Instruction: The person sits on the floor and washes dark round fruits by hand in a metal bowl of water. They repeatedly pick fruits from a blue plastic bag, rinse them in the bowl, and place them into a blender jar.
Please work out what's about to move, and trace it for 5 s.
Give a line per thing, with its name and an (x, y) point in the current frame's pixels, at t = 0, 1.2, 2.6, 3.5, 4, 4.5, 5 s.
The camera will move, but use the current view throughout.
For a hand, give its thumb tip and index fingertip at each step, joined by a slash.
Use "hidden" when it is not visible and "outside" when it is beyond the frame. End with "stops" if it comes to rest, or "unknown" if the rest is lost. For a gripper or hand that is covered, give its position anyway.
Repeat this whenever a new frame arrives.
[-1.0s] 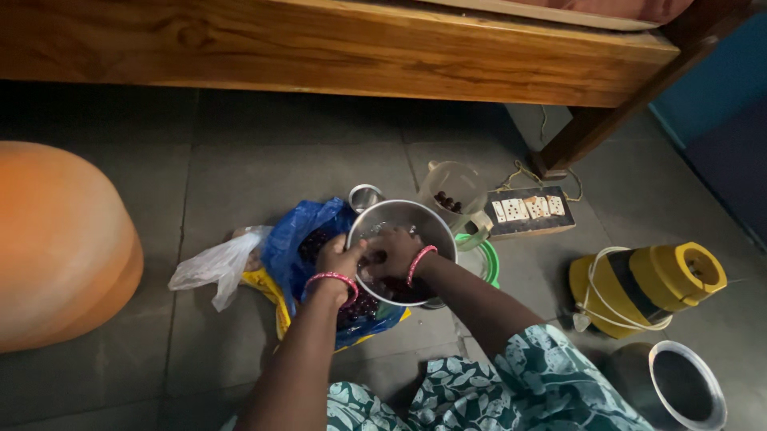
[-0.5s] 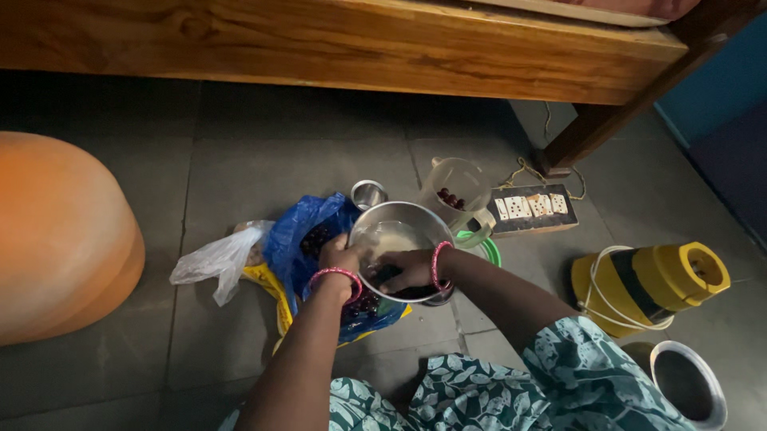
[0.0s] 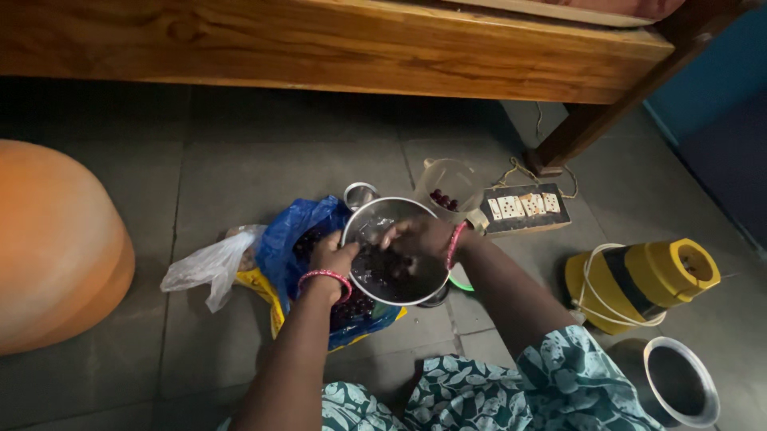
round metal bowl: (397, 251) (398, 260) (395, 250) (392, 242) (387, 238) (384, 234) (387, 231)
handful of dark round fruits: hidden hidden (390, 229) (388, 239) (447, 177) hidden hidden
left hand: (359, 245)/(362, 236) (362, 253)/(363, 241) (356, 248)/(353, 236) (358, 245)/(355, 236) (351, 246)/(348, 232) (350, 242)/(343, 225) (351, 237)/(350, 226)
right hand: (397, 250)/(385, 242) (384, 303)/(362, 277) (385, 250)/(379, 227) (380, 259)/(379, 239) (438, 189)/(438, 171) (424, 187)/(418, 179) (356, 262)/(349, 234)

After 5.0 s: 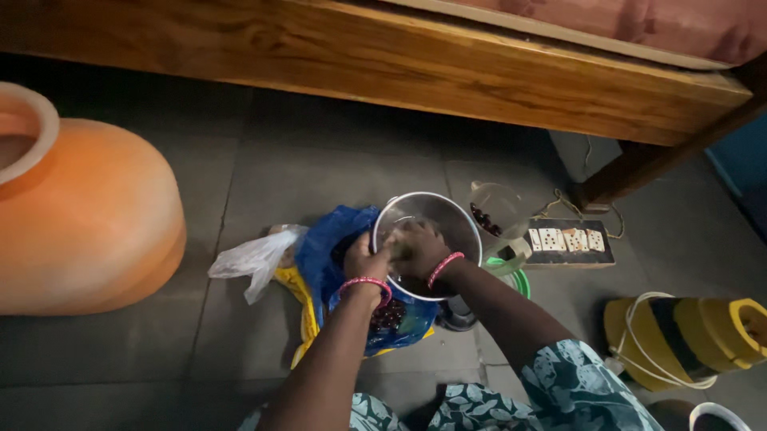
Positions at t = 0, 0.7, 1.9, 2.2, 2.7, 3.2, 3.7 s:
handful of dark round fruits: hidden hidden (420, 290) (419, 288) (419, 278) (430, 245) (492, 199)
right hand: (391, 272)/(387, 243) (422, 288)/(422, 276) (414, 300)/(411, 295) (416, 299)/(412, 292) (416, 294)/(408, 285) (425, 256)/(421, 244) (474, 206)/(473, 193)

